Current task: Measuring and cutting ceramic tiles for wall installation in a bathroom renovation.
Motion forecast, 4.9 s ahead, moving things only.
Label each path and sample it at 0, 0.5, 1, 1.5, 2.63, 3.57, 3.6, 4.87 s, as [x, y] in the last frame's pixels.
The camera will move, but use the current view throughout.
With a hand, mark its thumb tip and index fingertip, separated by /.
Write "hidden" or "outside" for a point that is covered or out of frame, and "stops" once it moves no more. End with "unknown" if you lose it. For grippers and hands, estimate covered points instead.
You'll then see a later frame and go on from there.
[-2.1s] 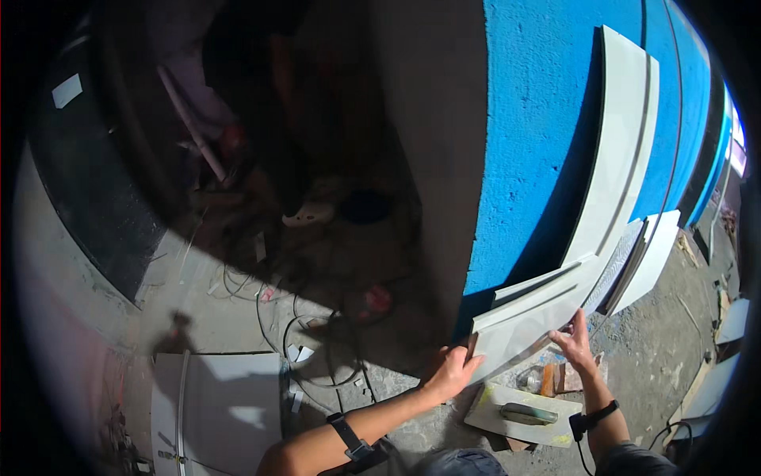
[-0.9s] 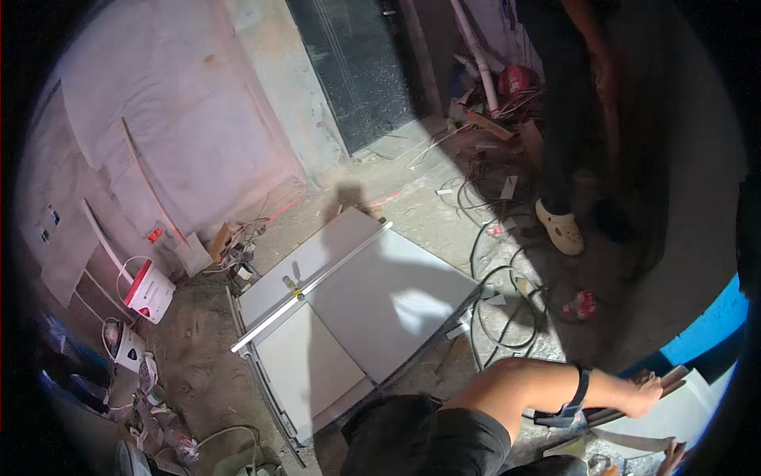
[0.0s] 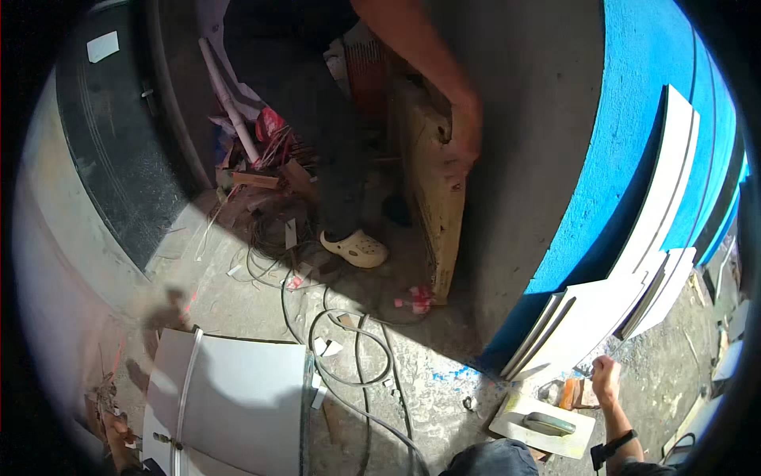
left hand: [235, 389]/[237, 386] [198, 435]/[192, 431] [242, 461]/[234, 456] [242, 464]/[236, 464] stops
right hand: [595, 363]/[594, 368] [539, 394]/[550, 400] [479, 327]/[482, 316] [483, 324]/[487, 309] [511, 271]/[518, 254] [511, 283]/[517, 259] [511, 283]/[518, 259] [522, 285]/[523, 256]

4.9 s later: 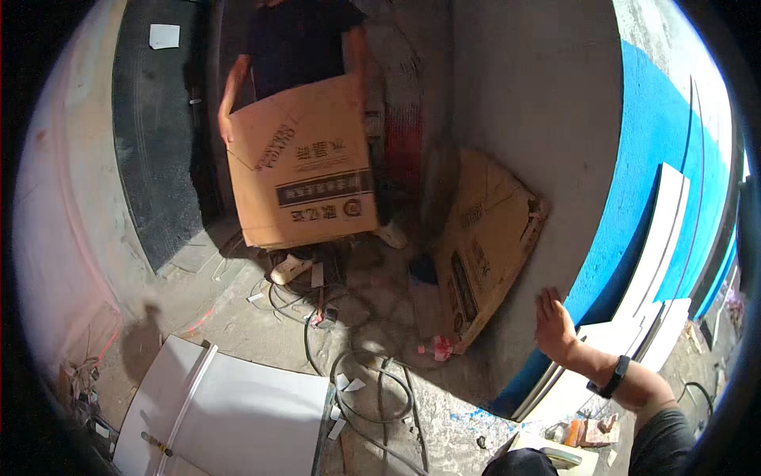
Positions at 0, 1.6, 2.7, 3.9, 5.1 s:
rectangular white ceramic tile: hidden outside outside [144, 463] hidden
right hand: [541, 333]/[543, 309] [438, 385]/[437, 374] outside [126, 405]/[118, 401] unknown

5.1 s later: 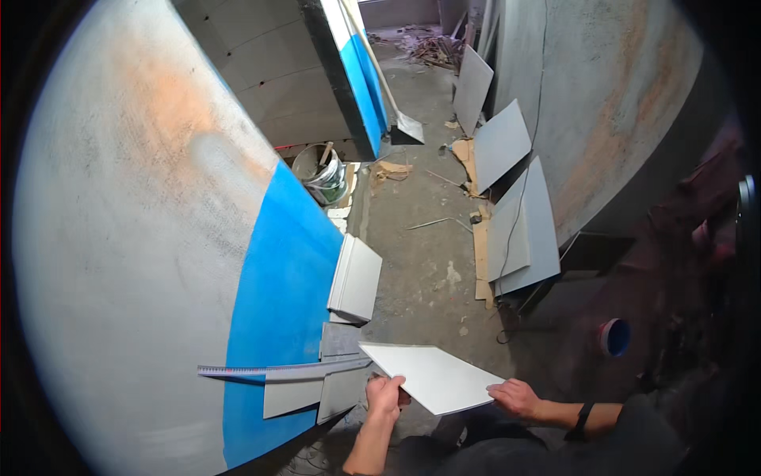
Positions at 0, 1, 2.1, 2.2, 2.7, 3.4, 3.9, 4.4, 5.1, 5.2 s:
rectangular white ceramic tile: [434, 376] [381, 149] [365, 141] [366, 142] [369, 144] [378, 147] [372, 144] [334, 120] hidden hidden
left hand: [403, 377]/[403, 379] [357, 139]/[351, 140] [441, 224]/[440, 236] [469, 223]/[472, 237] [480, 221]/[483, 233] [489, 226]/[491, 235] [423, 215]/[429, 227] [285, 193]/[289, 200] [235, 259]/[237, 257] [237, 259]/[242, 259]
right hand: [494, 404]/[490, 394] [397, 146]/[396, 149] [382, 132]/[385, 131] [380, 134]/[383, 132] [375, 135]/[378, 132] [387, 130]/[388, 130] [391, 136]/[393, 134] [338, 118]/[339, 116] [242, 166]/[247, 162] [218, 192]/[221, 189]

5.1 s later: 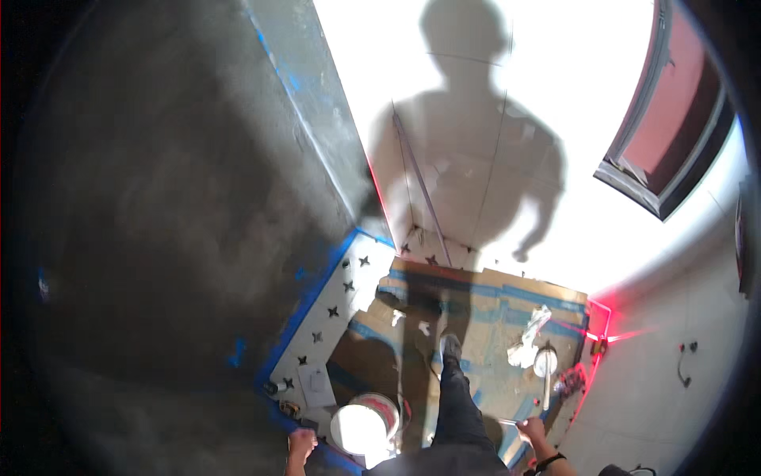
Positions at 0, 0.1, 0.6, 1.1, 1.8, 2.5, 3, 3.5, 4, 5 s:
long metal ruler: [422, 190] [422, 190] [411, 155] [420, 207] [424, 167] [414, 164] stops
left hand: [311, 433]/[312, 438] [311, 435]/[313, 438] [306, 416]/[306, 419] [346, 173]/[349, 172] [304, 123]/[311, 124] [298, 121]/[302, 123] [297, 123]/[301, 124] [297, 123]/[302, 125] [297, 122]/[302, 124] [311, 136]/[314, 140]
right hand: [513, 421]/[521, 423] [494, 361]/[503, 363] [401, 159]/[412, 155] [371, 170]/[370, 154] [397, 131]/[407, 138] stops

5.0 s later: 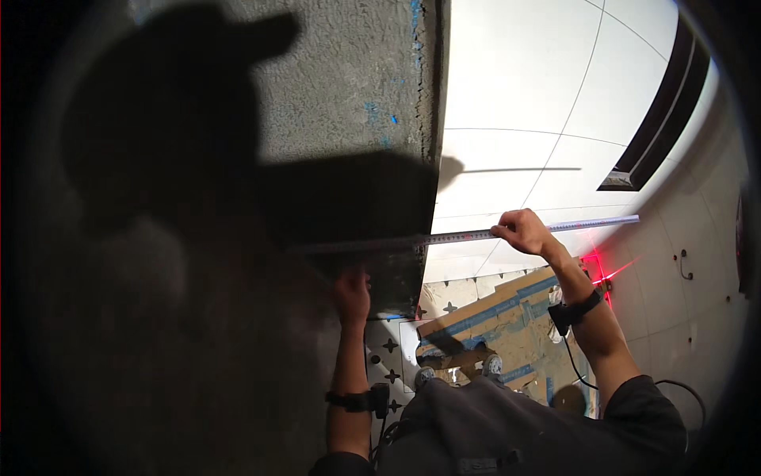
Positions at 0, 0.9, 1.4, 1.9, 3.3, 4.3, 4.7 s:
long metal ruler: [466, 236] [471, 257] [466, 263] hidden hidden hidden hidden
left hand: [360, 268]/[363, 271] [390, 247]/[393, 243] [432, 237]/[430, 242] [437, 255]/[434, 258] [634, 450]/[632, 449] unknown
right hand: [495, 230]/[503, 232] [534, 283]/[539, 280] [558, 440]/[555, 445] [551, 450]/[545, 454] outside outside outside

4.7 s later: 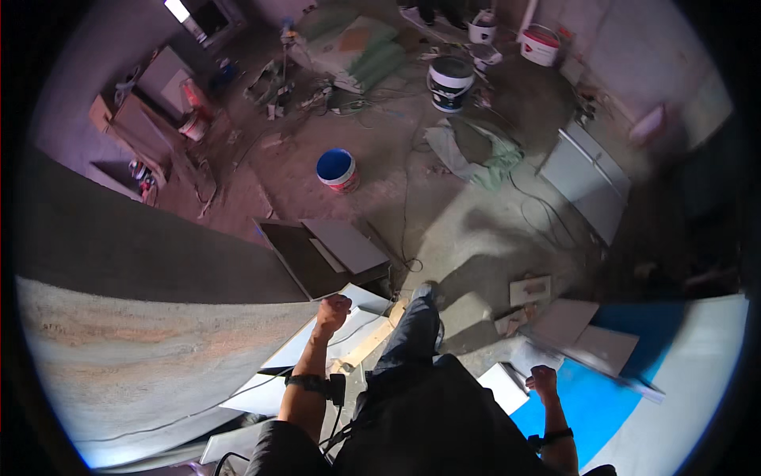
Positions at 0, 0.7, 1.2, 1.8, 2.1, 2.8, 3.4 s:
left hand: [348, 299]/[350, 302] [343, 264]/[337, 268] [371, 251]/[362, 255] [324, 270]/[318, 274] [306, 249]/[302, 252] [331, 257]/[321, 262] [328, 256]/[326, 259]
right hand: [532, 370]/[529, 377] [574, 232]/[577, 235] [545, 121]/[551, 125] [530, 120]/[536, 123] [489, 115]/[493, 118] [499, 127]/[506, 131] [516, 142]/[524, 143]

